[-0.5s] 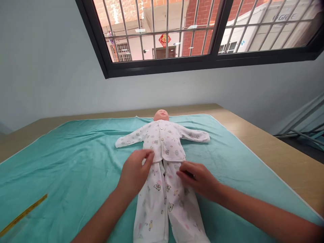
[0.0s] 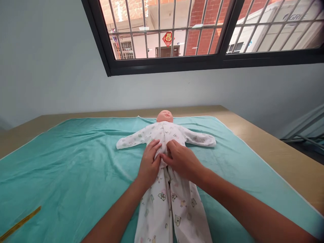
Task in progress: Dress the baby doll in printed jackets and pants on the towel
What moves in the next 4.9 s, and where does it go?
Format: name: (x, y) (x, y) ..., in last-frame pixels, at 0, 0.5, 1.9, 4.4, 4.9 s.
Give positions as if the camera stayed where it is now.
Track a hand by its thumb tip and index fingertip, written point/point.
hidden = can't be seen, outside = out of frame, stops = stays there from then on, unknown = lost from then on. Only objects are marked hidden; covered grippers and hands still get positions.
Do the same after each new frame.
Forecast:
left hand: (159, 154)/(164, 145) (157, 151)/(161, 146) outside unknown
right hand: (164, 155)/(170, 156) (170, 156)/(169, 157) (166, 151)/(170, 155) (169, 150)/(172, 155) unknown

